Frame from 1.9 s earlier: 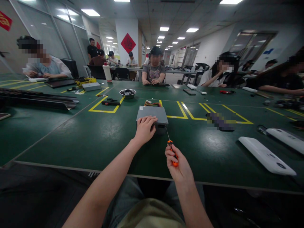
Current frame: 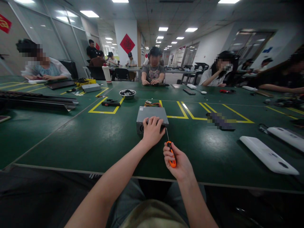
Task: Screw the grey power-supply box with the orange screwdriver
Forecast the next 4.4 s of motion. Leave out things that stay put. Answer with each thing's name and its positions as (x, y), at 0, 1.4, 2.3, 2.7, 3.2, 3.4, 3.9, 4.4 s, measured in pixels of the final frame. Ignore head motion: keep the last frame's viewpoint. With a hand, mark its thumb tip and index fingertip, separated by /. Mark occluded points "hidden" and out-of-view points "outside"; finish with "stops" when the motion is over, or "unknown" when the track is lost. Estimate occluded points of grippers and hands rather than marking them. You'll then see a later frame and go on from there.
orange and black screwdriver: (170, 149) (172, 148) (164, 149) (164, 148) (161, 148) stops
left hand: (164, 128)/(164, 122) (164, 128)/(164, 123) (153, 127)/(157, 119) stops
right hand: (171, 145)/(168, 143) (171, 144)/(169, 142) (164, 144)/(162, 145) (164, 143)/(161, 144) (161, 142)/(161, 144) (162, 143)/(158, 143) (160, 143)/(158, 142) (159, 143)/(159, 143)

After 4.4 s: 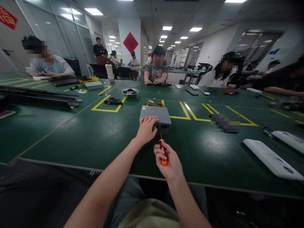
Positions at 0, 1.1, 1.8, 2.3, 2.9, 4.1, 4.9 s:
right hand: (162, 143)/(162, 143) (163, 144)/(159, 142) (161, 149)/(161, 145) (166, 148)/(163, 144) (161, 149)/(158, 146) (163, 147)/(161, 143) (164, 146)/(162, 143)

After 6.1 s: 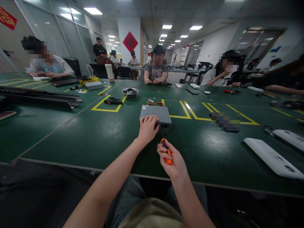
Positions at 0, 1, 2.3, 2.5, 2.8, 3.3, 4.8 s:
orange and black screwdriver: (165, 146) (165, 146) (177, 148) stops
left hand: (158, 125)/(160, 121) (158, 126)/(160, 121) (158, 125)/(160, 120) (158, 126)/(160, 120) (156, 127)/(160, 120) (157, 131)/(163, 124) (157, 136)/(166, 127)
right hand: (165, 142)/(163, 141) (166, 142)/(161, 139) (175, 144)/(173, 142) (175, 143)/(174, 142) (175, 143)/(174, 142) (175, 143)/(176, 142) (174, 146)/(172, 143)

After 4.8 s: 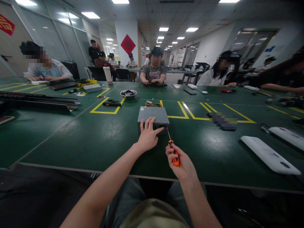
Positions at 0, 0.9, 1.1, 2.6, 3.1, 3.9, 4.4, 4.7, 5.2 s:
orange and black screwdriver: (172, 147) (172, 147) (172, 146) (175, 142) stops
right hand: (172, 146)/(170, 143) (173, 149)/(173, 145) (171, 152)/(177, 144) (177, 152)/(175, 144) (178, 150)/(177, 143) (175, 153)/(174, 143) (176, 151)/(176, 142) stops

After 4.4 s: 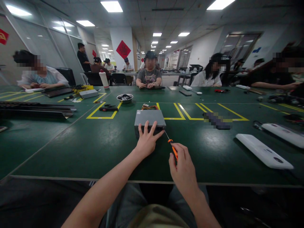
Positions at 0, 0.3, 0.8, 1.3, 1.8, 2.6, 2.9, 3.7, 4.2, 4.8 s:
orange and black screwdriver: (172, 146) (173, 145) (173, 146) (174, 145) (178, 149) (166, 145) (166, 145) (161, 146) stops
left hand: (154, 141)/(164, 131) (156, 141)/(164, 130) (157, 141)/(164, 130) (157, 141)/(164, 130) (156, 141)/(165, 130) (151, 140)/(155, 137) (151, 139)/(155, 138) (152, 131)/(156, 124) stops
right hand: (172, 154)/(172, 144) (174, 151)/(172, 145) (173, 151)/(172, 146) (173, 150)/(174, 146) (180, 155)/(181, 149) (169, 153)/(169, 147) (168, 152)/(168, 147) (161, 154)/(161, 147) (162, 153)/(162, 145) (161, 154)/(159, 145)

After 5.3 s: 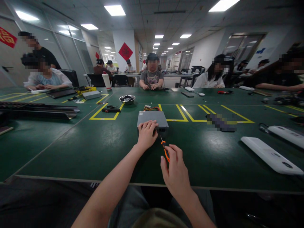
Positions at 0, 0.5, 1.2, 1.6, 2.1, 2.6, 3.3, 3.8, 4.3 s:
orange and black screwdriver: (165, 148) (166, 146) (164, 147) (164, 148) (165, 148) (165, 147) (163, 147) (165, 142) (165, 139)
right hand: (165, 156)/(165, 147) (167, 155)/(166, 147) (165, 157)/(162, 147) (164, 157)/(163, 147) (164, 157)/(164, 147) (165, 157)/(165, 148) (164, 158)/(161, 148) (166, 152)/(163, 146) (166, 148)/(162, 146)

